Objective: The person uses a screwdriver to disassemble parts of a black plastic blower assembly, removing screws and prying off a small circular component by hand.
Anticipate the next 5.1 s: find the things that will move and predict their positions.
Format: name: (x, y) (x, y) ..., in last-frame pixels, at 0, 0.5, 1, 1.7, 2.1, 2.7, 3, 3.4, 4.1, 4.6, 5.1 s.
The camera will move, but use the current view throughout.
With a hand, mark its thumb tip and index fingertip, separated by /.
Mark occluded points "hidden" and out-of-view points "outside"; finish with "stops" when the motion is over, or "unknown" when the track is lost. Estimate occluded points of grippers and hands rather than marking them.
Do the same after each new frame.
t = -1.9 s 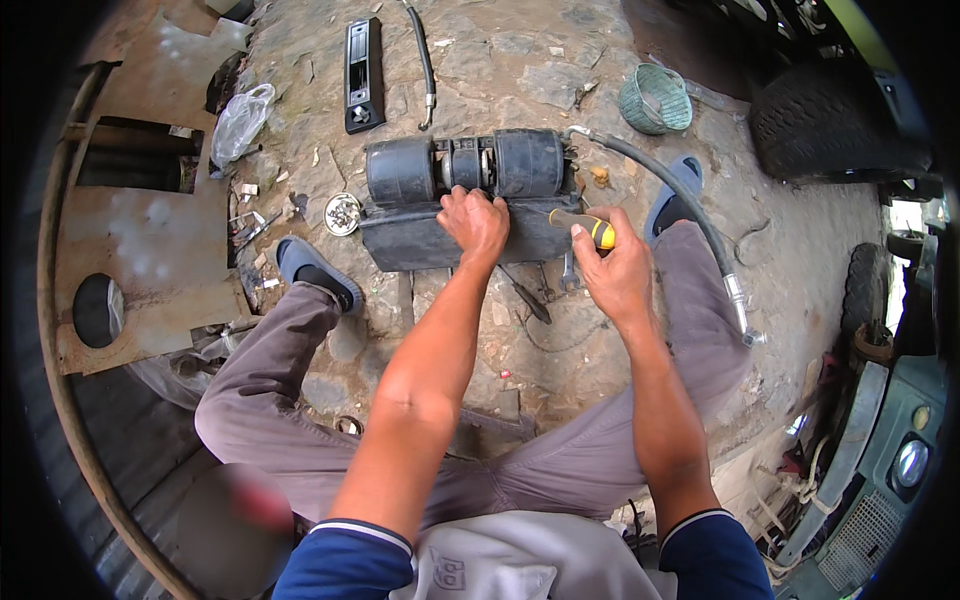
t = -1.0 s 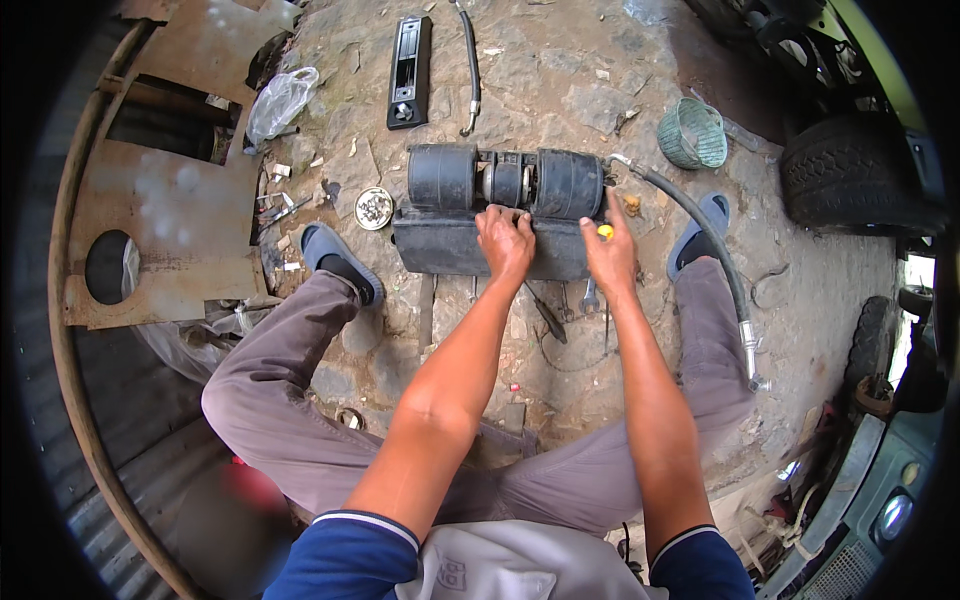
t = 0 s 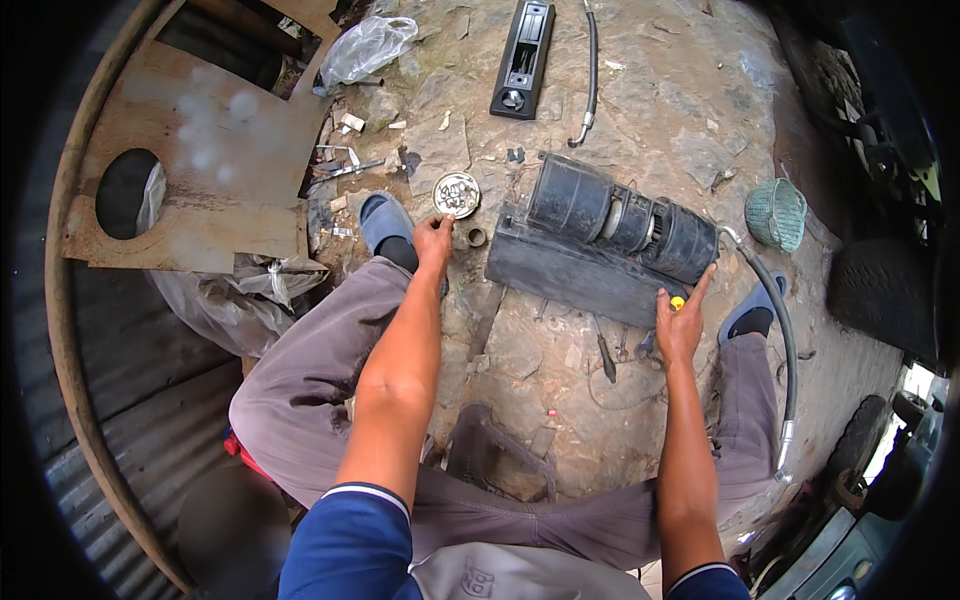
yellow-handled screwdriver: (677, 303) (681, 311) (679, 310) (774, 323) (674, 311) (619, 321) (612, 322) (598, 324) (604, 314) (597, 321) (602, 295)
black plastic blower assembly: (603, 247) (607, 249) (614, 248) stops
left hand: (451, 213)/(449, 220) (452, 183)/(447, 184) (499, 200)/(489, 194) (566, 238)/(521, 194) (565, 237)/(519, 192) (566, 237)/(518, 191) (567, 237)/(521, 193) (569, 237)/(522, 194) (573, 240)/(532, 194) stops
right hand: (666, 293)/(718, 266) (671, 298)/(722, 274) (667, 302)/(720, 274) (748, 283)/(739, 297) (662, 283)/(672, 282) (609, 329)/(630, 315) (601, 328)/(623, 317) (586, 333)/(604, 317) (629, 306)/(598, 316) (606, 297)/(589, 309) (600, 303)/(615, 292)

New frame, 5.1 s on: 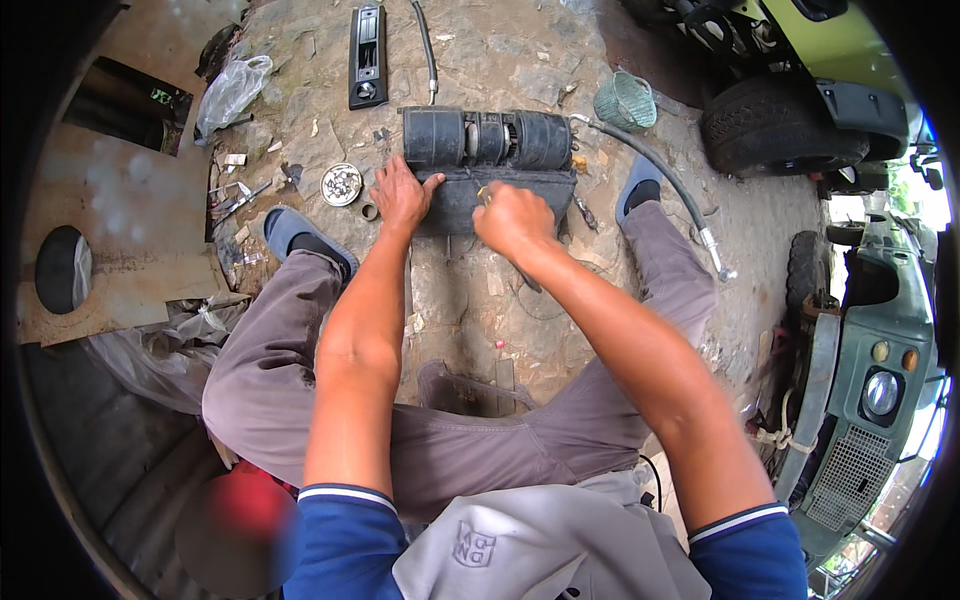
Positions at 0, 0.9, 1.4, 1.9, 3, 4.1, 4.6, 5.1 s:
yellow-handled screwdriver: (486, 196) (496, 204) (507, 193) (506, 200) (491, 199) stops
right hand: (486, 201)/(496, 193) (512, 183)/(505, 203) (509, 173)/(509, 192) (508, 185)/(508, 208) (488, 217)/(502, 206) (484, 212)/(493, 186) (485, 214)/(499, 198) (500, 220)/(502, 207)

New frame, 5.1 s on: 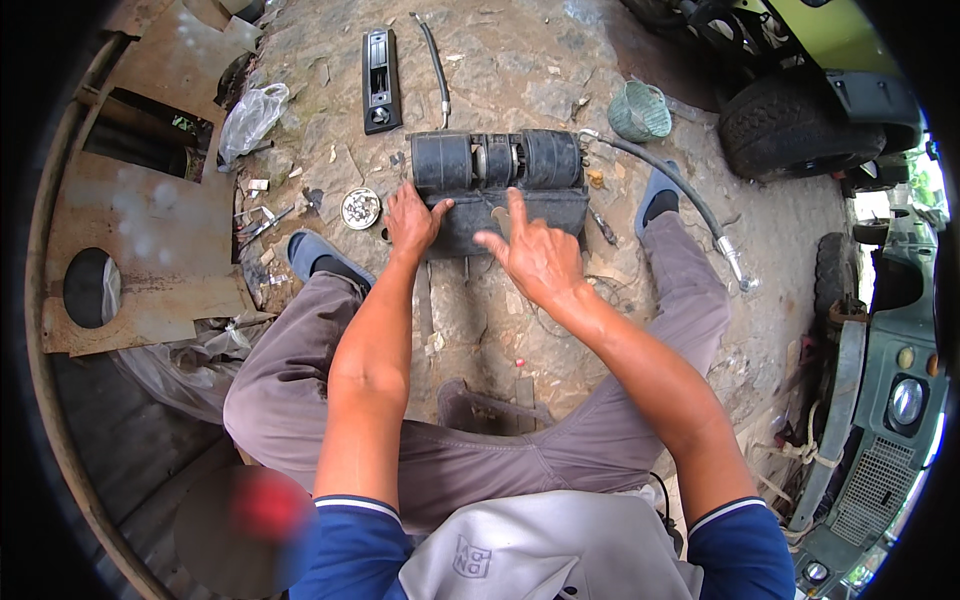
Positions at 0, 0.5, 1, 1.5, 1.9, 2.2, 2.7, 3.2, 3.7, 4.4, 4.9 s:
right hand: (509, 242)/(511, 229) (487, 245)/(500, 223) (495, 216)/(509, 190) (518, 226)/(526, 203) (510, 218)/(523, 187) (512, 224)/(522, 206) (499, 217)/(509, 191) (508, 221)/(522, 202) (510, 225)/(522, 209) (505, 237)/(516, 212) (510, 231)/(516, 206)

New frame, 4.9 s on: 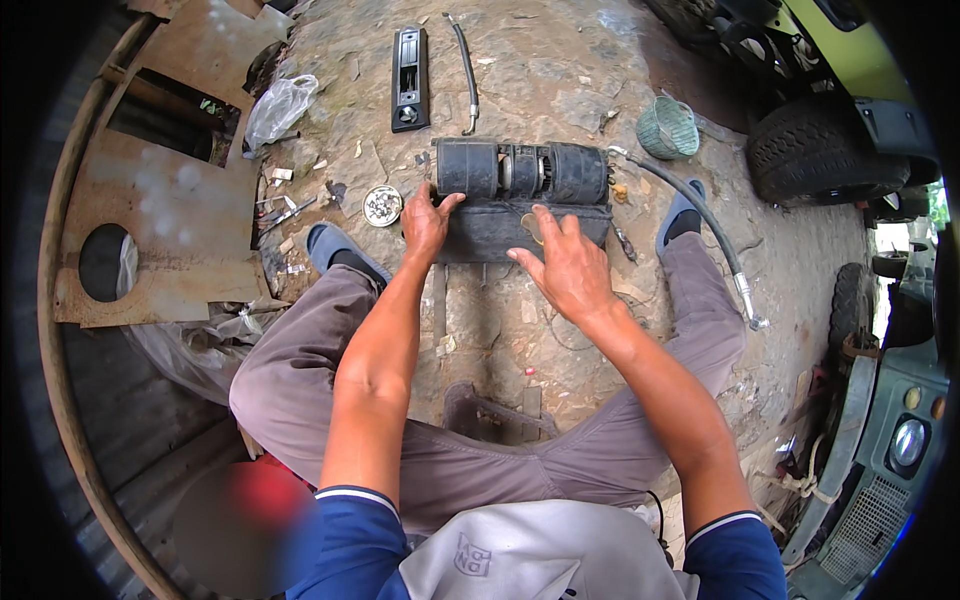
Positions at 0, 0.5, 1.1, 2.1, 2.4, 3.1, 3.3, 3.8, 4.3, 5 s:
yellow-handled screwdriver: (531, 225) (536, 225) (532, 244) (538, 234) (547, 225) (563, 221) (613, 219) (550, 259) (504, 288) (504, 288)
right hand: (529, 242)/(537, 218) (532, 243)/(547, 216) (525, 270)/(541, 244) (533, 254)/(543, 226) (540, 250)/(548, 221) (567, 233)/(575, 208) (622, 206)/(631, 198) (511, 202)/(520, 200) (514, 200)/(522, 205) (521, 200)/(532, 208)

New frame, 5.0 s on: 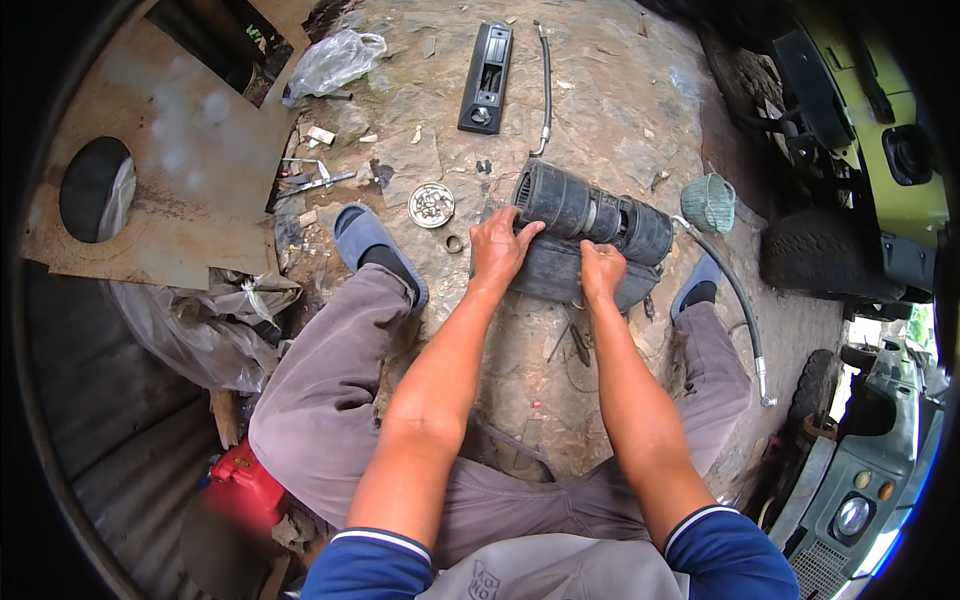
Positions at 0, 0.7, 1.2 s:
left hand: (541, 227)/(516, 217) (564, 226)/(535, 227) (549, 223)/(506, 216)
right hand: (582, 243)/(587, 252) (442, 217)/(445, 223) (462, 298)/(470, 296)

